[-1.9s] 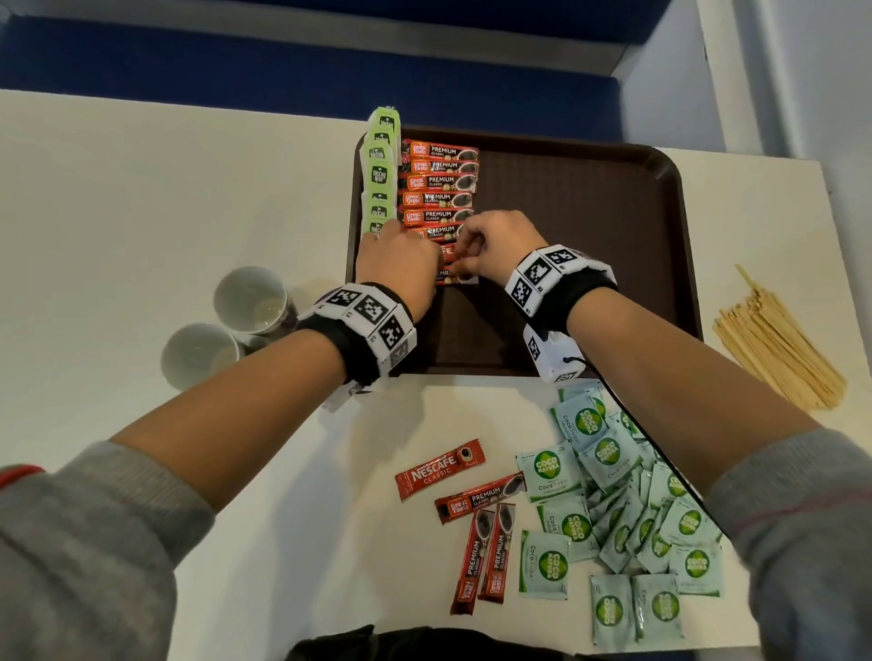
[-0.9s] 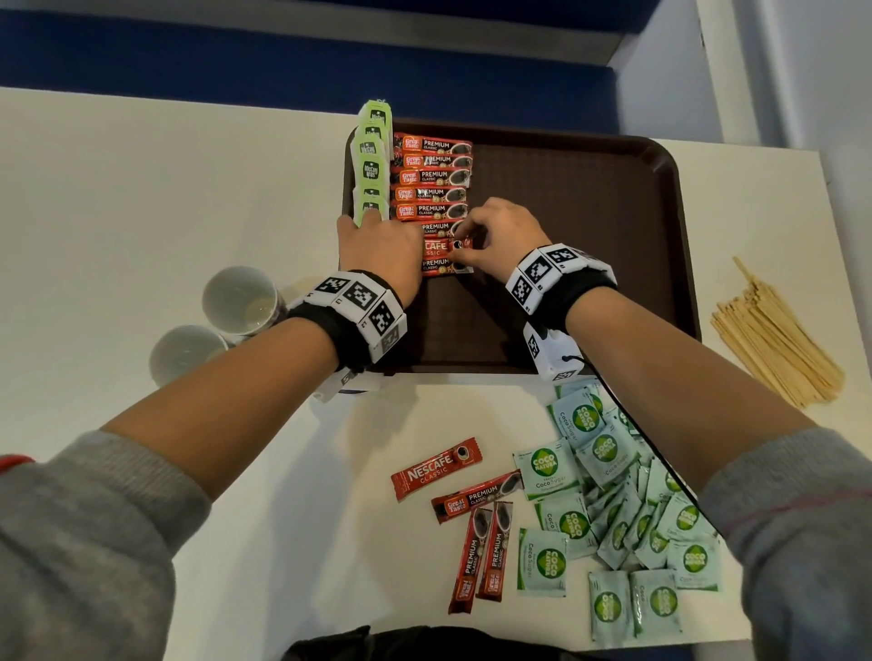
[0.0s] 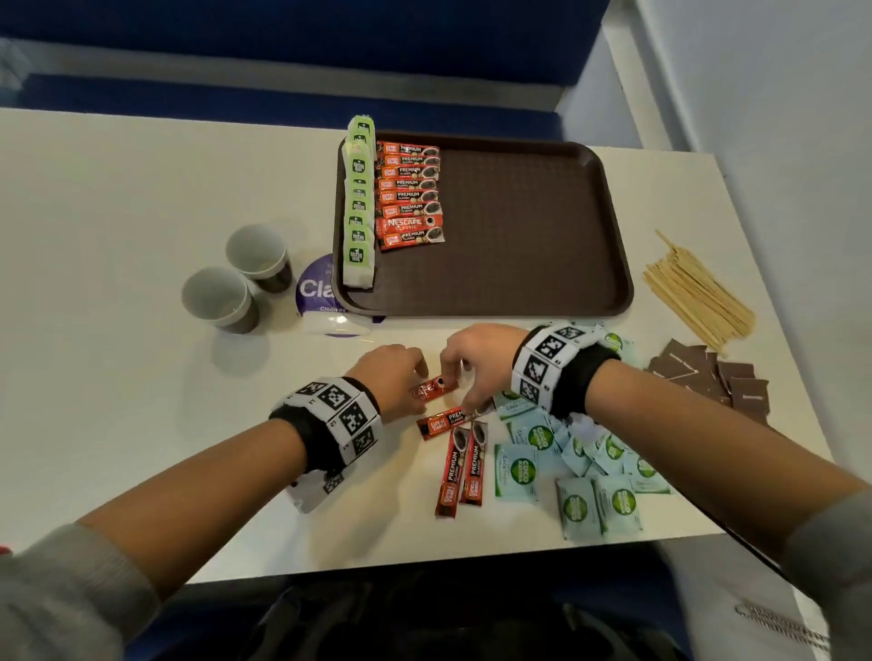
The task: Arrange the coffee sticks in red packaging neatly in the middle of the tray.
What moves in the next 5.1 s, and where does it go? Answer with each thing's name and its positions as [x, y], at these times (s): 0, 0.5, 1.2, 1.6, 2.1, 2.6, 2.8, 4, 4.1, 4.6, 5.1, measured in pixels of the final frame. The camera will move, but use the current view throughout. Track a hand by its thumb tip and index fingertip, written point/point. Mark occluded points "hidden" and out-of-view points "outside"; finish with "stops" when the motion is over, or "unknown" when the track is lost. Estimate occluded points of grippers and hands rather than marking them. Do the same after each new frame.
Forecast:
red Nescafe Classic stick: [431, 390] [415, 368] [403, 379] [397, 357] [406, 328] [417, 357] [410, 352] [346, 219] stops
red and black Premium coffee stick: [452, 417] [443, 431] [435, 408] [435, 386] [435, 347] [458, 330] [456, 325] [418, 253] stops
red and black Premium coffee stick: [474, 463] [460, 464] hidden hidden [419, 410] [415, 393] [415, 359] [352, 215] stops
red and black Premium coffee stick: [452, 472] [452, 472] [370, 473] hidden hidden hidden hidden hidden hidden hidden hidden
left hand: [427, 403]/[424, 372] [414, 386]/[405, 379] [411, 444]/[394, 395] [395, 393]/[390, 371] [435, 381]/[403, 337] [427, 401]/[409, 377] [419, 366]/[400, 367] [373, 215]/[364, 223] stops
right hand: [460, 410]/[448, 384] [464, 459]/[429, 416] [443, 407]/[439, 395] [446, 385]/[446, 374] [430, 353]/[429, 340] [445, 339]/[447, 318] [447, 332]/[441, 307] [441, 240]/[431, 234] [439, 244]/[435, 235] [439, 247]/[444, 236] [440, 249]/[443, 240]

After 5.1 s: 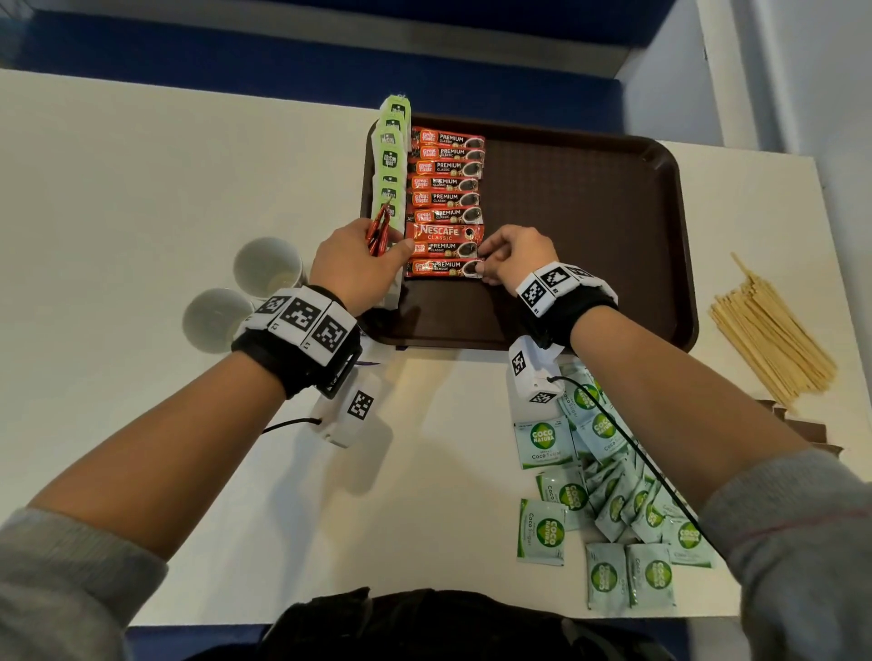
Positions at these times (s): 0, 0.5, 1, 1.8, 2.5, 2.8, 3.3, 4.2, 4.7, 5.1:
red Nescafe Classic stick: [376, 232] [377, 235] [379, 243] [393, 242] [377, 242] [381, 244] [382, 245] [405, 254] [392, 255] [379, 243]
red and black Premium coffee stick: [383, 232] [385, 240] [413, 248] [450, 264] [451, 290] stops
red and black Premium coffee stick: hidden hidden [374, 313] [399, 249] [382, 251] hidden hidden [432, 262] [440, 283] [453, 308]
left hand: [409, 231]/[396, 236] [415, 241]/[399, 234] [426, 243]/[415, 232] [439, 253]/[425, 249] [410, 257]/[404, 253] [414, 260]/[407, 257] [415, 262]/[409, 260] [438, 263]/[433, 260] [420, 259]/[413, 262] [394, 241]/[401, 256]
right hand: [478, 267]/[481, 255] [469, 254]/[488, 239] [435, 282]/[434, 280] [437, 262]/[437, 246] [476, 292]/[474, 285] [468, 285]/[475, 279] [468, 285]/[480, 276] [432, 247]/[440, 258] [463, 270]/[466, 266] [474, 304]/[480, 302]

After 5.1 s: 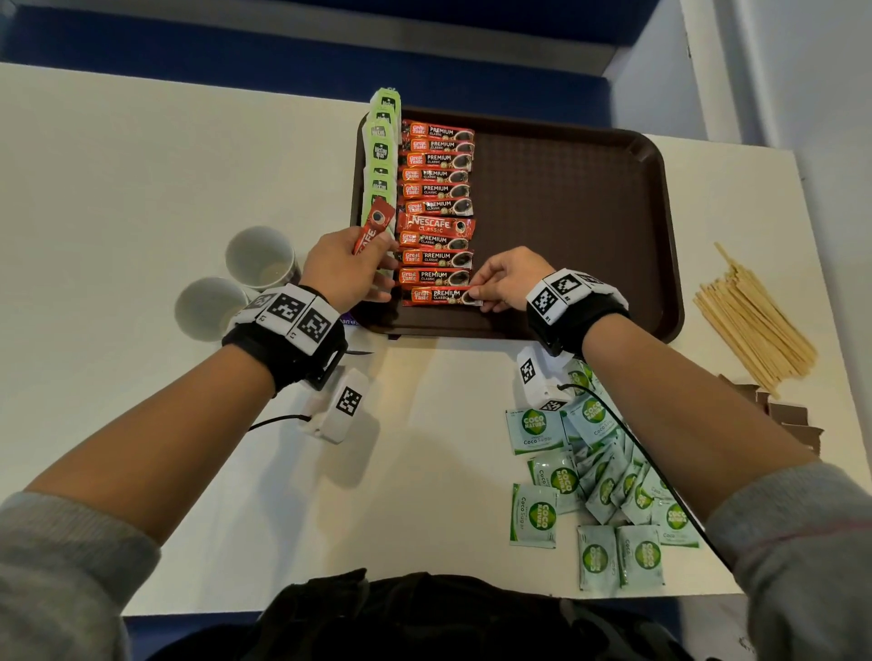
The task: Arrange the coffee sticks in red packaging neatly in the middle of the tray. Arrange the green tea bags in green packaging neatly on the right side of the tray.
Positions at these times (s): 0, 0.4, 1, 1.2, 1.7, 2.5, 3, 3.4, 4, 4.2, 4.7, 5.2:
red Nescafe Classic stick: [371, 232] [371, 233] [391, 252] [402, 271] [436, 295] [437, 311] stops
left hand: [386, 229]/[392, 244] [386, 228]/[393, 244] [411, 250]/[411, 260] [428, 269]/[426, 282] [416, 286]/[411, 278] [418, 310]/[415, 274] [417, 308]/[413, 274] [419, 307]/[413, 273] [422, 301]/[411, 264] [443, 314]/[429, 280] [534, 428]/[528, 376] [582, 489]/[558, 393]
right hand: [465, 293]/[471, 291] [458, 290]/[471, 284] [431, 248]/[437, 232] [419, 251]/[416, 240] [458, 294]/[459, 287] [461, 296]/[475, 287] [467, 268]/[479, 267] [465, 256]/[471, 252] [467, 245]/[473, 232] [470, 292]/[472, 283] [575, 434]/[544, 356] [578, 435]/[558, 356]

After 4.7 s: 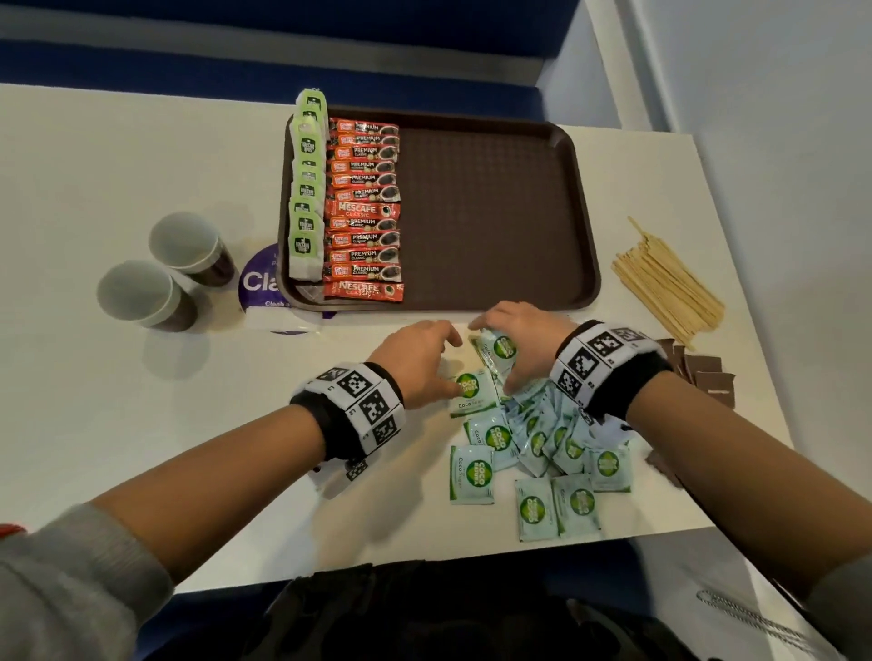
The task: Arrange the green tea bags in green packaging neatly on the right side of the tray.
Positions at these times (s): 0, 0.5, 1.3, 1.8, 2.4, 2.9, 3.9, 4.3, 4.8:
bunch of green sachets: [499, 352] [509, 364] [492, 355] [501, 300] [437, 271] [406, 220] [366, 182] [366, 162] [363, 163]
green Coco Sugar sachet: hidden hidden hidden hidden hidden hidden [424, 172] [430, 151] [425, 153]
left hand: [463, 388]/[457, 342] [514, 443]/[488, 358] [490, 391]/[468, 367] [442, 322]/[446, 297] [428, 247]/[425, 233] [405, 195]/[391, 176] [375, 175]/[353, 159] [373, 153]/[352, 140] [371, 153]/[349, 141]
right hand: [504, 392]/[473, 325] [511, 396]/[488, 324] [507, 378]/[486, 333] [488, 327]/[498, 282] [416, 289]/[423, 242] [400, 225]/[399, 176] [428, 187]/[432, 161] [433, 148]/[433, 137] [424, 161]/[434, 144]

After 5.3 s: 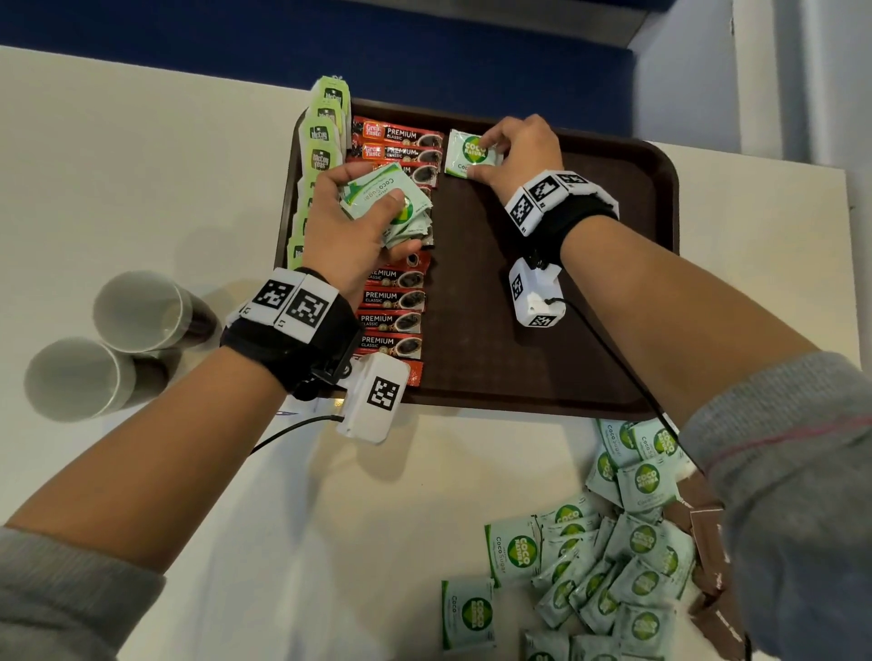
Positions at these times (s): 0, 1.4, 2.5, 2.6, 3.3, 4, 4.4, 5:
bunch of green sachets: [390, 203] [393, 209] [392, 212] [389, 213] [394, 211] [392, 212] [394, 210] [401, 218]
green Coco Sugar sachet: hidden [465, 189] [481, 170] [486, 185] [474, 170] [471, 172] [469, 172] hidden
left hand: [399, 192]/[371, 171] [396, 191]/[374, 173] [403, 207]/[378, 180] [400, 206]/[373, 180] [403, 205]/[379, 178] [404, 205]/[377, 179] [405, 203]/[377, 177] [411, 193]/[386, 182]
right hand: [469, 168]/[485, 143] [455, 153]/[442, 150] [499, 176]/[504, 157] [505, 181]/[510, 164] [492, 162]/[508, 133] [492, 160]/[510, 132] [492, 154]/[514, 130] [433, 204]/[449, 198]

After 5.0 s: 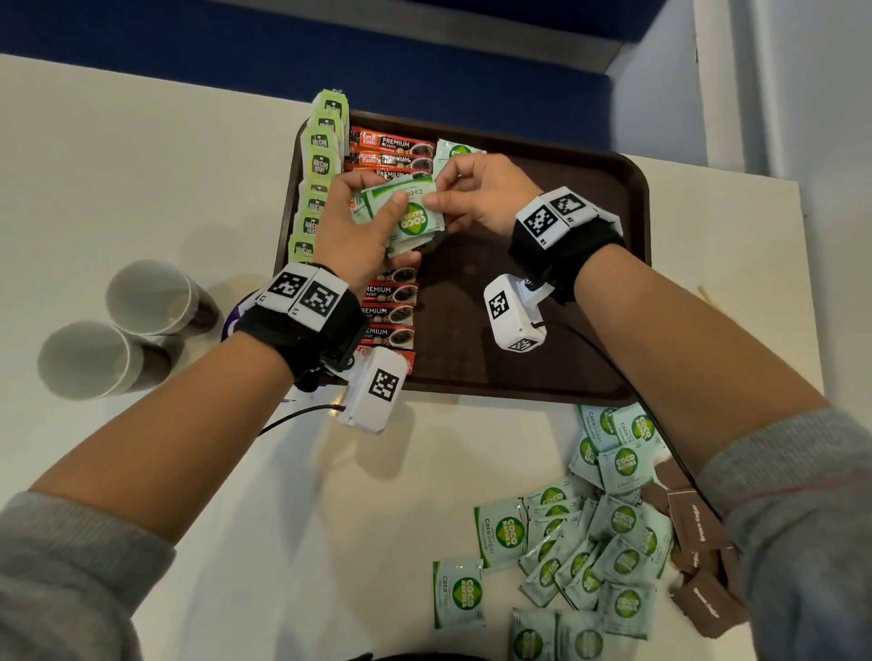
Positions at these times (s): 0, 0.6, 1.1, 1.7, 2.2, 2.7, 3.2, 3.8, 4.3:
green Coco Sugar sachet: [411, 211] [445, 228] [428, 206] [466, 189] [459, 196] [458, 193] [456, 191] hidden hidden
green Coco Sugar sachet: hidden hidden hidden hidden hidden hidden hidden [428, 221] [453, 240]
left hand: [404, 192]/[382, 183] [427, 208]/[404, 187] [410, 207]/[391, 190] [396, 201]/[383, 190] [395, 199]/[382, 191] [394, 201]/[380, 192] [402, 208]/[382, 192] [417, 213]/[393, 196] [430, 223]/[410, 201]
right hand: [424, 204]/[439, 198] [426, 205]/[419, 178] [442, 221]/[454, 204] [478, 182]/[479, 171] [463, 195]/[480, 184] [477, 188]/[492, 172] [479, 179]/[498, 169] [424, 201]/[430, 199] [424, 218]/[423, 193]

